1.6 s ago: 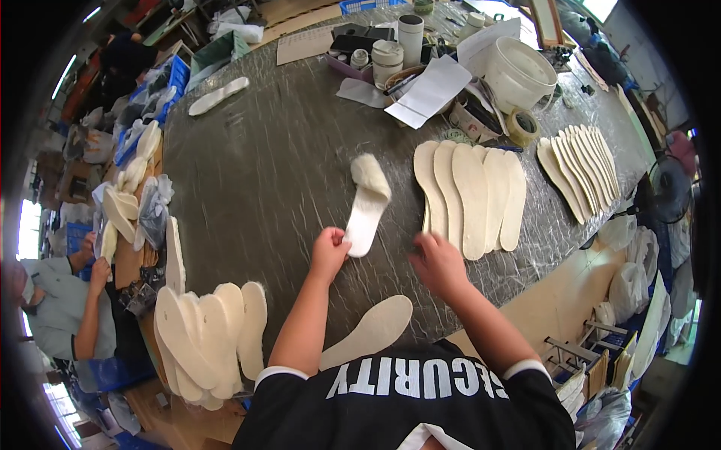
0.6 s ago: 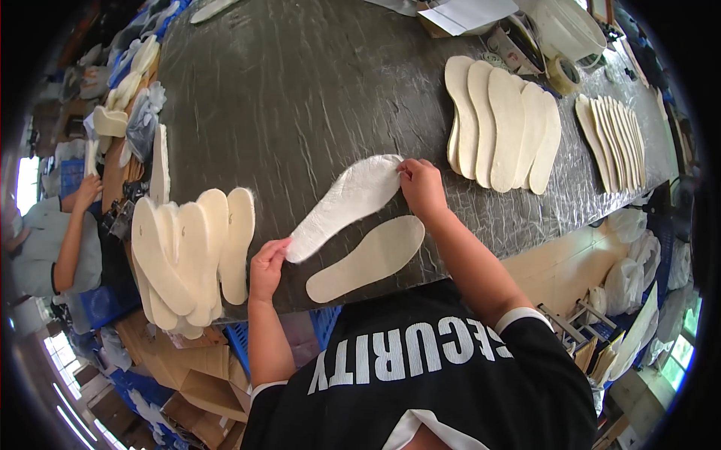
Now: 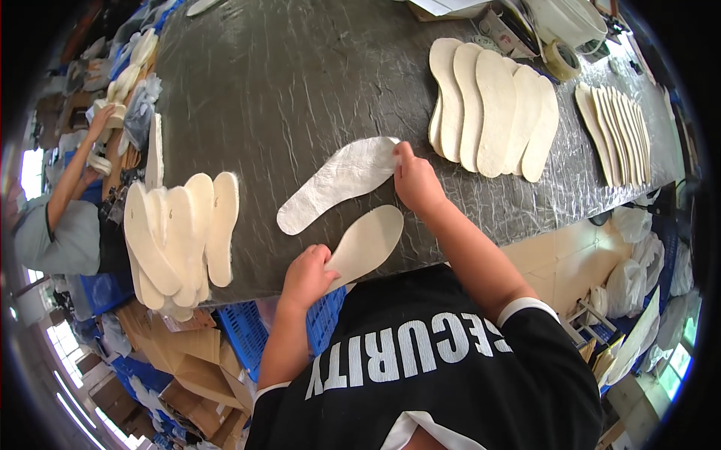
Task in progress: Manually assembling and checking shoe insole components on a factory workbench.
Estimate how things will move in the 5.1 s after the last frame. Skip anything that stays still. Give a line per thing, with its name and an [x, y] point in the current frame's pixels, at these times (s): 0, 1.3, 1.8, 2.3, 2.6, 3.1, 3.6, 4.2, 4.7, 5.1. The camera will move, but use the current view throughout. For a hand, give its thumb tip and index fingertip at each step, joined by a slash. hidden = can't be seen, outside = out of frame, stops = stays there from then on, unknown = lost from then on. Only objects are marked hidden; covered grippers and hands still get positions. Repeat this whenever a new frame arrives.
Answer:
white fleece insole layer: [338, 180] [381, 172] [385, 176] [386, 174] [387, 175] [385, 175] [368, 170] [350, 193] [349, 193] [365, 187]
beige insole marked 6: [360, 247] [356, 191] [355, 188] [356, 188] [356, 189] [354, 189] [369, 186] [359, 212] [365, 209] [370, 213]
left hand: [333, 277]/[325, 260] [342, 237]/[320, 176] [340, 234]/[322, 174] [337, 232]/[326, 173] [335, 234]/[327, 173] [335, 233]/[326, 174] [349, 239]/[335, 176] [329, 218]/[319, 208] [334, 219]/[329, 212] [347, 199]/[342, 190]
right hand: [395, 166]/[400, 156] [419, 190]/[414, 174] [419, 201]/[407, 174] [417, 198]/[406, 171] [416, 198]/[406, 171] [414, 199]/[406, 171] [391, 211]/[389, 178] [393, 233]/[376, 185] [386, 217]/[378, 178] [391, 209]/[388, 189]

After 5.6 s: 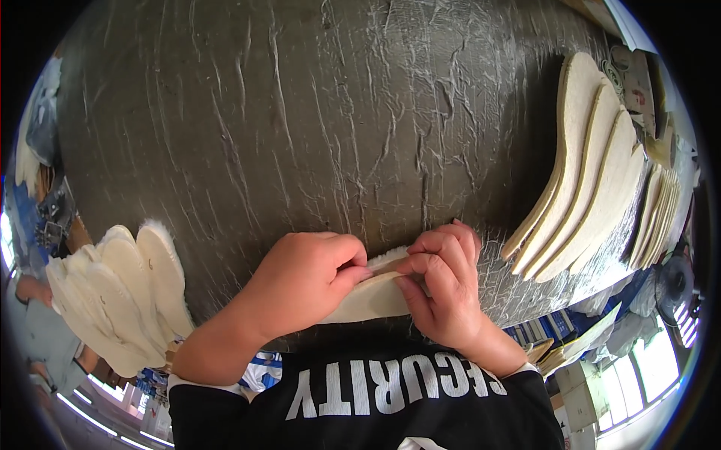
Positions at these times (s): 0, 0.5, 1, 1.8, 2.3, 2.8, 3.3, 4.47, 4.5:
white fleece insole layer: [383, 261] [370, 264] [389, 264] [371, 271] [347, 268] [330, 275] [321, 278] [321, 285] [322, 284]
beige insole marked 6: [374, 296] [370, 295] [376, 305] [371, 298] [355, 289] [352, 292] [357, 296] [363, 292] [363, 293]
left hand: [359, 274]/[354, 264] [340, 294]/[334, 288] [361, 273]/[364, 266] [334, 273]/[335, 263] [260, 305]/[264, 296] [289, 295]/[295, 295] [288, 298]/[290, 297] [293, 315]/[297, 311] [293, 313]/[298, 310]
right hand: [399, 285]/[406, 268] [400, 280]/[403, 264] [404, 294]/[407, 286] [409, 279]/[409, 261] [353, 329]/[328, 298] [348, 310]/[298, 295] [357, 308]/[303, 289] stops

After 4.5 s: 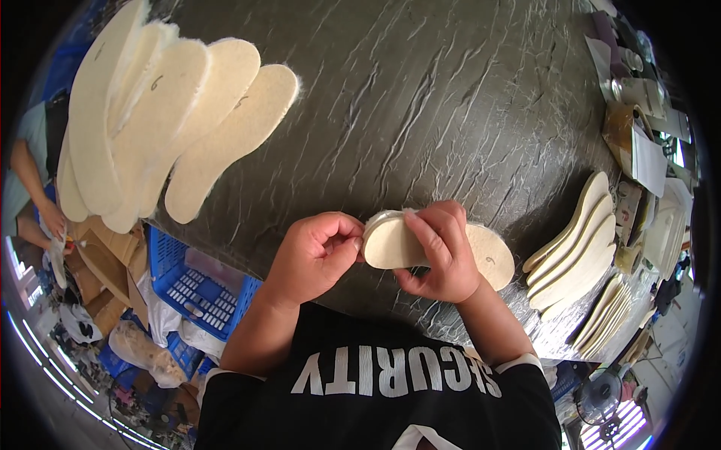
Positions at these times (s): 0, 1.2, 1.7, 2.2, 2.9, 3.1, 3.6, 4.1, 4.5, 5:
white fleece insole layer: [406, 225] [425, 222] [422, 220] [414, 220] [386, 220] [388, 218] [391, 212] [401, 213] [396, 229] [416, 228]
beige insole marked 6: [437, 246] [422, 243] [418, 239] [417, 244] [423, 239] [424, 243] [421, 239] [407, 237] [399, 252] [419, 257]
left hand: [356, 242]/[363, 240] [318, 225]/[322, 225] [313, 222]/[319, 225] [319, 215]/[326, 215] [317, 219]/[321, 220] [316, 221]/[319, 222] [321, 226]/[325, 225] [307, 222]/[311, 218] [301, 207]/[305, 200] [380, 226]/[388, 208]
right hand: [402, 266]/[404, 215] [420, 270]/[456, 223] [414, 274]/[446, 218] [422, 275]/[451, 236] [391, 241]/[402, 226] [395, 248]/[405, 232] [399, 223]/[404, 214] [409, 238]/[421, 191] [418, 265]/[426, 242] [424, 271]/[432, 255]

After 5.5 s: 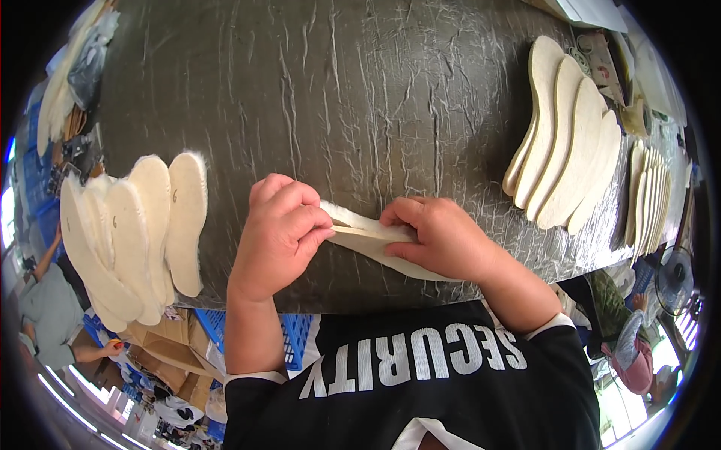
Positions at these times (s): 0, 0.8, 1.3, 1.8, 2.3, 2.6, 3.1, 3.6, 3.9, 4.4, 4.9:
white fleece insole layer: [363, 222] [358, 217] [370, 223] [371, 223] [376, 230] [365, 222] [364, 234] [407, 237] [408, 214] [422, 221] [397, 227]
beige insole marked 6: [374, 247] [403, 255] [401, 257] [392, 252] [392, 251] [390, 245] [387, 252] [412, 240] [427, 218] [427, 238] [381, 230]
left hand: [328, 235]/[323, 225] [345, 246]/[341, 238] [332, 228]/[329, 219] [323, 226]/[323, 219] [326, 226]/[326, 219] [315, 213]/[327, 207] [337, 229]/[337, 217] [298, 187]/[326, 174] [364, 198]/[381, 193] [400, 219]/[387, 208] [342, 176]/[357, 171]
right hand: [391, 249]/[391, 228] [368, 226]/[371, 227] [372, 248]/[370, 231] [381, 243]/[372, 222] [356, 236]/[356, 220] [359, 231]/[361, 217] [356, 228]/[358, 215] [375, 173]/[374, 181] [422, 121]/[403, 126] [445, 137]/[421, 130] [454, 181]/[401, 163]

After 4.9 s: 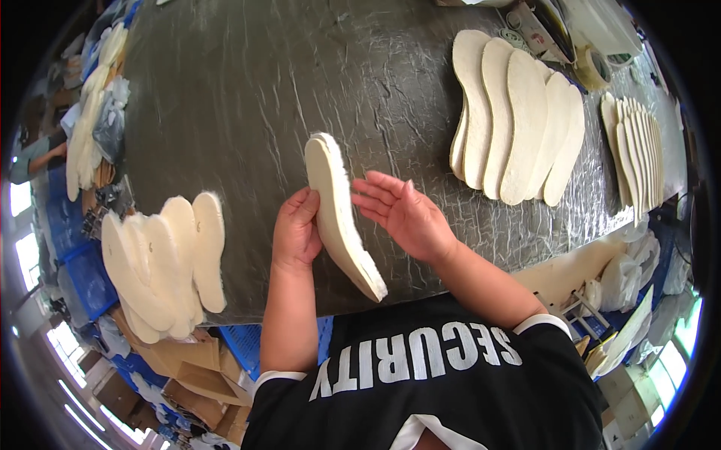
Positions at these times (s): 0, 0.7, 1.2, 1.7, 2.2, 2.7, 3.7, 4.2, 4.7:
white fleece insole layer: [347, 216] [357, 199] [398, 198] [390, 197] [329, 190] [160, 135] [146, 147] stops
beige insole marked 6: [336, 219] [349, 207] [400, 197] [390, 196] [327, 189] [158, 134] [145, 147] stops
left hand: [322, 194]/[334, 189] [305, 170]/[321, 162] [348, 201]/[338, 171] [412, 216]/[408, 168] [354, 198]/[337, 181] [179, 142]/[183, 141] [448, 135]/[443, 135] [409, 123]/[401, 111] [367, 108]/[369, 115]
right hand: [409, 180]/[366, 176] [353, 256]/[370, 231] [390, 232]/[410, 178] [397, 250]/[424, 185] [378, 245]/[398, 192] [407, 240]/[405, 206] [478, 187]/[493, 154] [512, 166]/[532, 149] [514, 226]/[525, 221]

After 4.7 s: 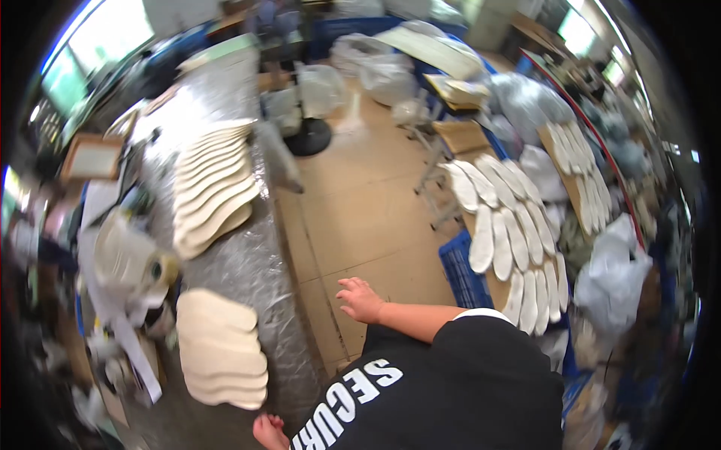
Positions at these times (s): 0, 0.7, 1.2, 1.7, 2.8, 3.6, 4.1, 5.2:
cardboard sheet of white insoles: [513, 238] [513, 238] [508, 242] [520, 221] [352, 334] outside outside [259, 402]
left hand: [258, 409]/[262, 407] [331, 237]/[330, 240] [412, 230]/[410, 227] [421, 245]/[420, 240] [348, 418]/[330, 412] outside outside [153, 438]/[149, 436]
right hand: [346, 308]/[342, 295] [475, 351]/[471, 354] [487, 376]/[482, 373] unknown

